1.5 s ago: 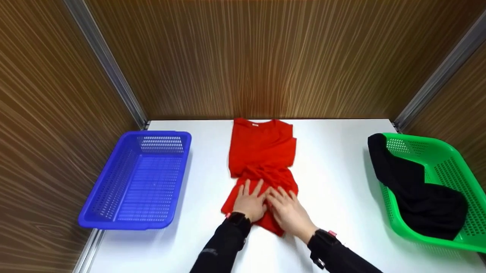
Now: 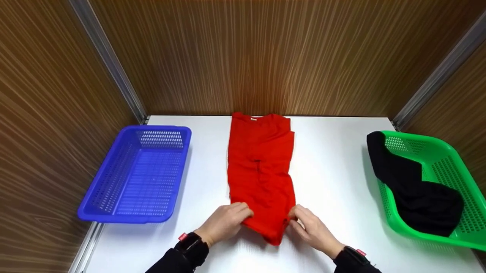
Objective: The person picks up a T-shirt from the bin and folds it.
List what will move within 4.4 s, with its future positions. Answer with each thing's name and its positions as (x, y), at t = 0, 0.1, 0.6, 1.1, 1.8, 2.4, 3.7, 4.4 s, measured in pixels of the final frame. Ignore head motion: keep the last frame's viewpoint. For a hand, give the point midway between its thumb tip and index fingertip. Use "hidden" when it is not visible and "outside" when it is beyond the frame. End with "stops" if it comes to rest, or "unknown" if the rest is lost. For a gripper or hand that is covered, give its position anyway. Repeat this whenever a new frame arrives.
left hand: (252, 216) (252, 217) (250, 212) (256, 227) (255, 174) (250, 158) (238, 210) (232, 204)
right hand: (292, 219) (294, 221) (301, 216) (309, 216) (302, 174) (295, 158) (301, 210) (312, 200)

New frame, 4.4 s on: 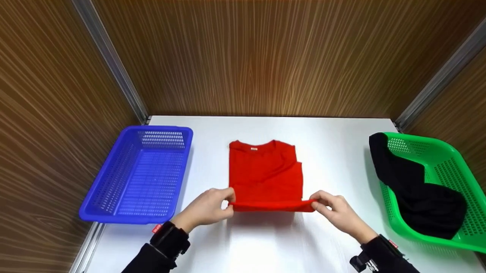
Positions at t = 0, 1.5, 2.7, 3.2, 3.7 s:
red T-shirt: (266, 178) (265, 201) (264, 202) (264, 206) (265, 206)
left hand: (234, 206) (237, 173) (235, 223) (231, 218) (227, 150)
right hand: (313, 202) (302, 171) (302, 220) (308, 221) (330, 167)

